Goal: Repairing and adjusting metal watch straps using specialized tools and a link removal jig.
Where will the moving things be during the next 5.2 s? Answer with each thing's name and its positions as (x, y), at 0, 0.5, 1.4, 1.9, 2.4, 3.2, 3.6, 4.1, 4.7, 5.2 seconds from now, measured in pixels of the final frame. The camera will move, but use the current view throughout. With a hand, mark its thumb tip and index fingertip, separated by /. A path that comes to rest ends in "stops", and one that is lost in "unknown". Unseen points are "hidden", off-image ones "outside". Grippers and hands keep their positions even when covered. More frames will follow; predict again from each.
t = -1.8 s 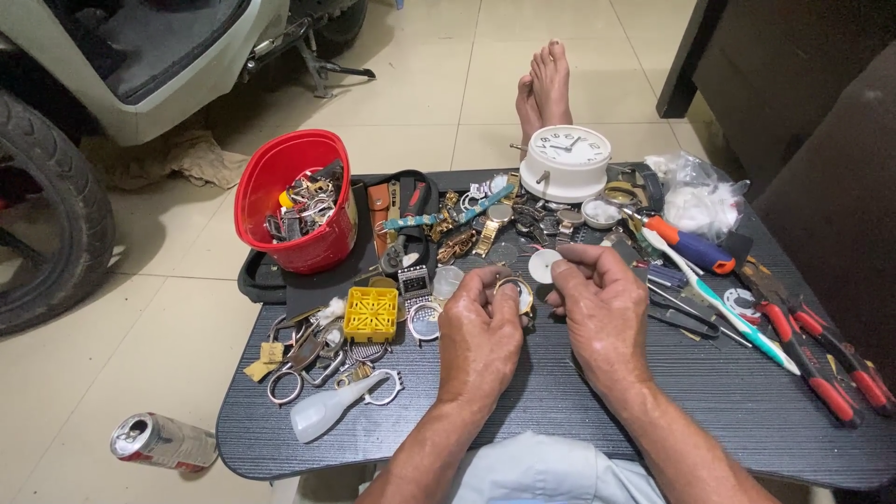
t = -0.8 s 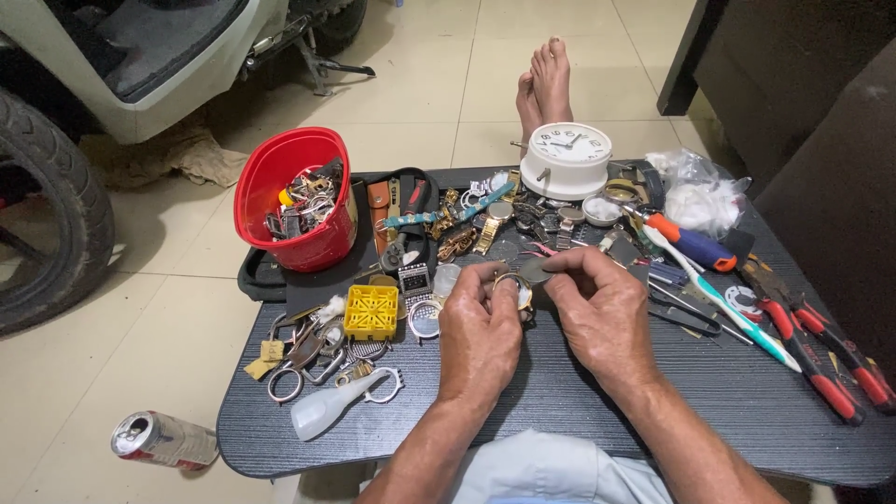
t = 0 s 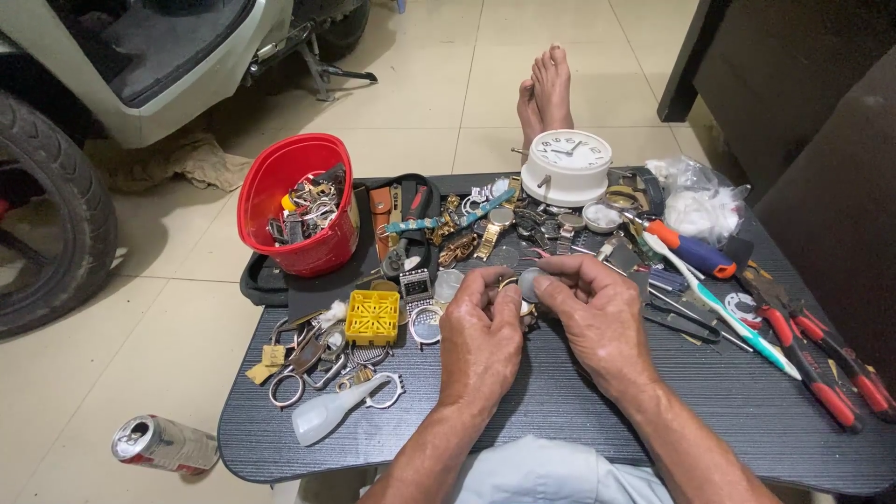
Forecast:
round watch dial: (531, 284) (531, 279) (519, 290) (520, 289) (555, 265) (514, 289) (517, 291) (521, 295) hidden hidden
right hand: (537, 281)/(540, 262) (537, 277)/(543, 261) (520, 294)/(532, 275) (526, 291)/(533, 272) (560, 263)/(570, 249) (528, 291)/(528, 272) (526, 291)/(527, 276) (529, 288)/(529, 273) (520, 297)/(522, 282) (520, 284)/(519, 278)

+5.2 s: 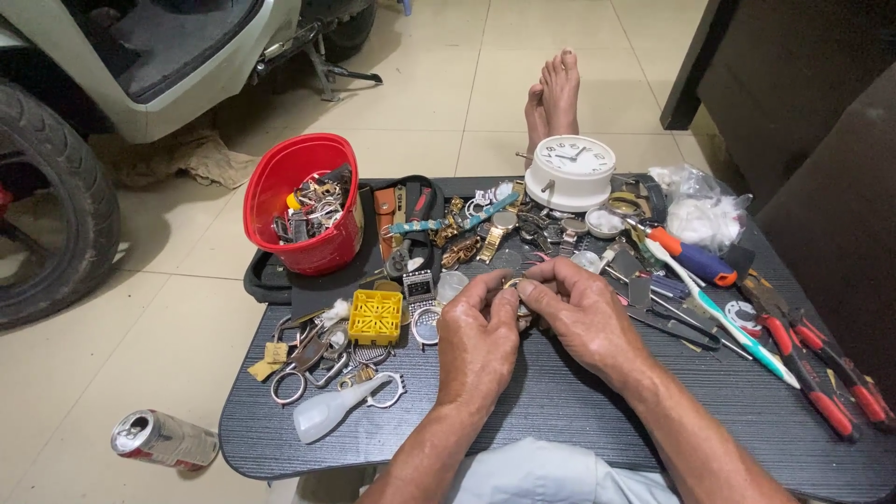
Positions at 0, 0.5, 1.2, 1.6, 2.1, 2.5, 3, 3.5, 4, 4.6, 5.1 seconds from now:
yellow link removal jig: (375, 316) (375, 316) (375, 316) (375, 316) (375, 316) (375, 316) (375, 316) (375, 316) (375, 316) (395, 314) (480, 310)
round gold-rimmed watch case: (518, 297) (518, 297) (497, 287) (423, 252) (419, 250) stops
hollow gold watch case: (335, 342) (335, 342) (335, 342) hidden hidden hidden hidden (314, 309) (325, 299) (315, 318) (307, 335)
left hand: (506, 295)/(509, 275) (506, 296)/(507, 277) (479, 281)/(485, 261) (403, 248)/(409, 231) (393, 239)/(393, 228) (364, 312)/(337, 301) (340, 340)/(335, 338) (302, 301)/(311, 315) (335, 306)/(325, 277) (416, 340)/(367, 284) (494, 331)/(468, 280)
right hand: (522, 289)/(521, 283) (520, 292)/(519, 286) (526, 291)/(523, 284) (525, 296)/(526, 281) (525, 296)/(526, 282) (524, 296)/(522, 288) (524, 296)/(523, 288) (523, 296)/(522, 288) (523, 297)/(522, 289) (524, 298)/(522, 292) (497, 318)/(500, 305)

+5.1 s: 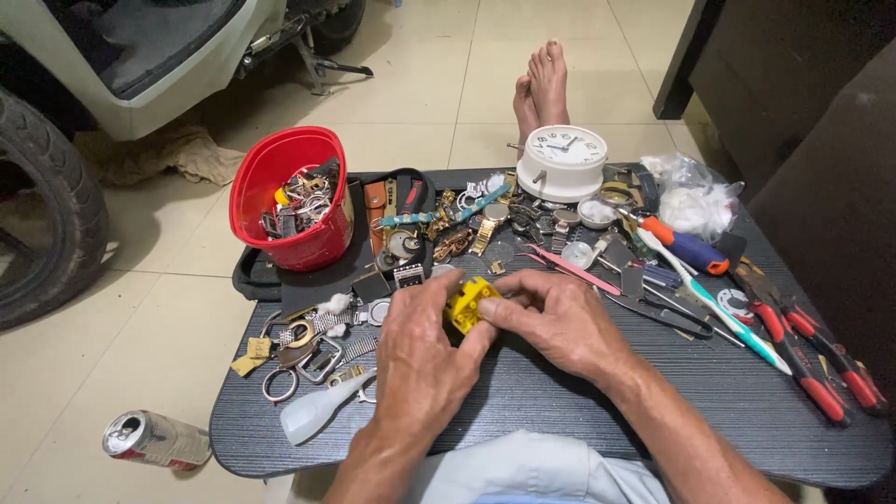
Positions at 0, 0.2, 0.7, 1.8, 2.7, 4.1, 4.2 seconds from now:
yellow link removal jig: (472, 304) (483, 295) (482, 296) (448, 302) (454, 310) stops
round silver case back: (381, 311) (382, 311) (386, 312) (427, 293) (471, 294) (464, 303) (465, 303)
silver watch case with metal band: (426, 321) (426, 321) (426, 321) hidden (419, 353) stops
left hand: (486, 325)/(460, 274) (447, 316)/(418, 277) (385, 318)/(369, 302) (417, 293)/(415, 295) (388, 315)/(370, 305) (392, 320)/(387, 324) (397, 316)/(389, 324)
right hand: (489, 311)/(493, 298) (497, 295)/(503, 295) (493, 296)/(503, 297) (465, 295)/(458, 288) (476, 295)/(477, 303) (471, 301)/(475, 310) (472, 302)/(476, 310)

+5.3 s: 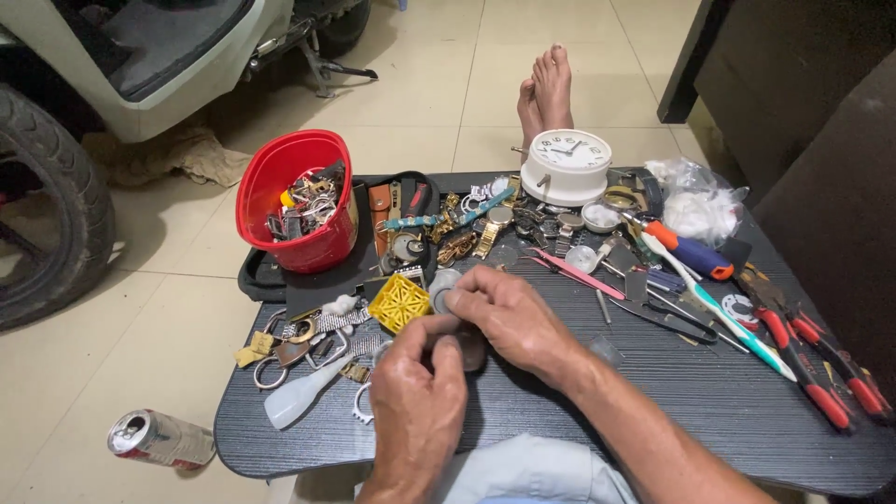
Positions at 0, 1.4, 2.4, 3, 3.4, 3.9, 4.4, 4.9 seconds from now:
yellow link removal jig: (399, 302) (399, 302) (399, 302) (399, 302) (399, 302) (452, 287) (510, 270) (520, 318)
green and white toothbrush: (718, 305) (718, 305) (718, 305) (718, 305) (718, 305) (719, 305) (665, 328) (718, 268)
pink tweezers: (580, 274) (580, 274) (580, 274) (589, 283) (608, 286) (605, 276) stops
round silver case back: (445, 301) (536, 283) (640, 269) (644, 280) stops
left hand: (449, 349)/(464, 329) (501, 305)/(500, 275) (523, 288)/(515, 261) (562, 288)/(574, 258) (572, 269)/(581, 254) (425, 306)/(410, 245) (555, 255)/(495, 235) (556, 340)/(517, 275)
right hand: (452, 302)/(453, 311) (537, 283)/(541, 278) (652, 257)/(663, 254) (707, 232)/(713, 228) (698, 249)/(700, 249) (668, 267)/(672, 253) (613, 318)/(604, 301) (669, 249)/(701, 253)

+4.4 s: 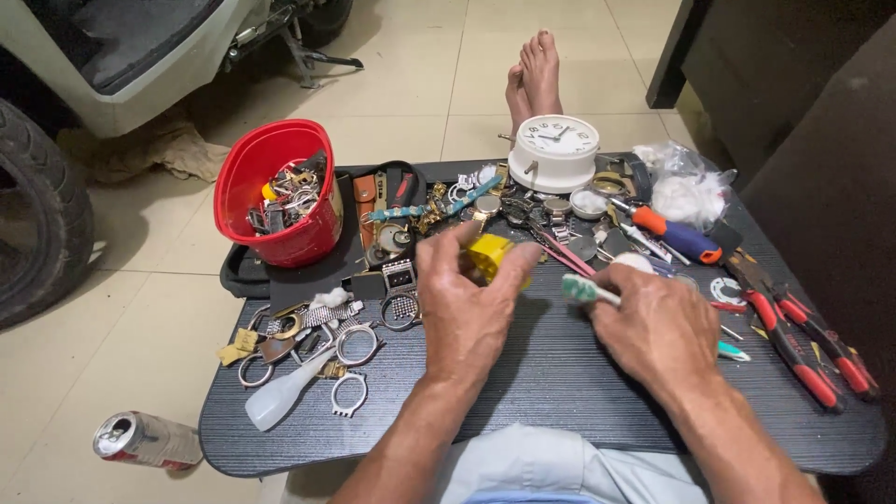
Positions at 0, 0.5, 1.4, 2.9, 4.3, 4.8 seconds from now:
yellow link removal jig: (493, 260) (504, 309) (486, 300) (508, 314) (528, 292) (536, 303)
green and white toothbrush: (651, 315) (704, 252) (712, 284) stops
dark metal-strap watch: (515, 213) (515, 213) (515, 213) (515, 213) (569, 207) (591, 281)
pink tweezers: (566, 256) (566, 256) (566, 256) (627, 262) (685, 310) (685, 310)
left hand: (539, 244)/(480, 226) (543, 330)/(503, 265) (510, 320)/(464, 272) (528, 341)/(496, 292) (542, 321)/(523, 279) (512, 275)/(520, 248)
right hand: (601, 306)/(592, 289) (656, 235)/(687, 239) (606, 318)/(626, 306) (651, 282)/(664, 284) (588, 199)/(584, 186) (611, 253)/(611, 238)

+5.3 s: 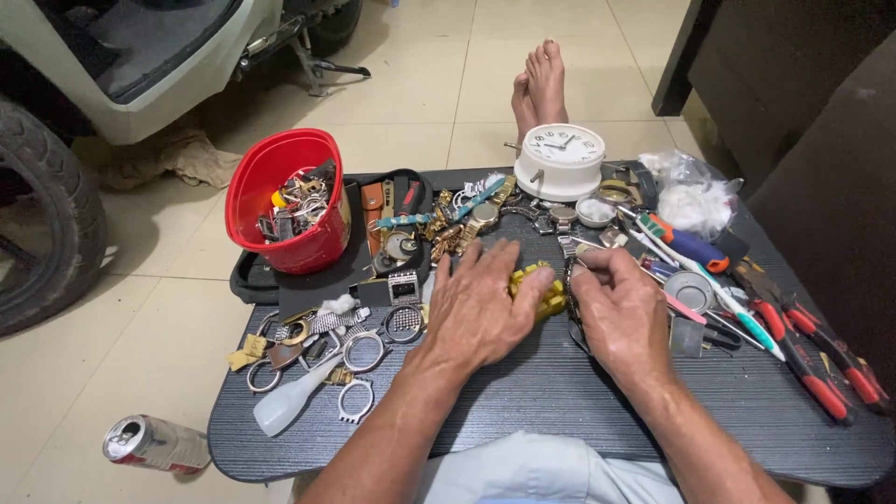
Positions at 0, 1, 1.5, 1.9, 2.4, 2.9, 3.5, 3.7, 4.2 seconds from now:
yellow link removal jig: (543, 291) (543, 291) (543, 291) (546, 299) (553, 316) (556, 303) stops
dark metal-strap watch: (574, 301) (571, 300) (581, 296) (596, 295) (584, 293) (553, 306) (555, 314) stops
left hand: (545, 268)/(515, 250) (556, 254)/(544, 252) (521, 262)/(513, 255) (562, 312)/(540, 271) (578, 312)/(578, 280) (520, 282)/(528, 275) (518, 303)/(530, 296) (517, 303)/(531, 294) (522, 309)/(528, 300)
right hand: (580, 275)/(579, 263) (581, 274)/(580, 262) (599, 267)/(598, 253) (617, 264)/(618, 232) (588, 271)/(590, 254) (568, 291)/(576, 274) (575, 307)/(573, 296) (583, 308)/(577, 296) (587, 311)/(576, 298)

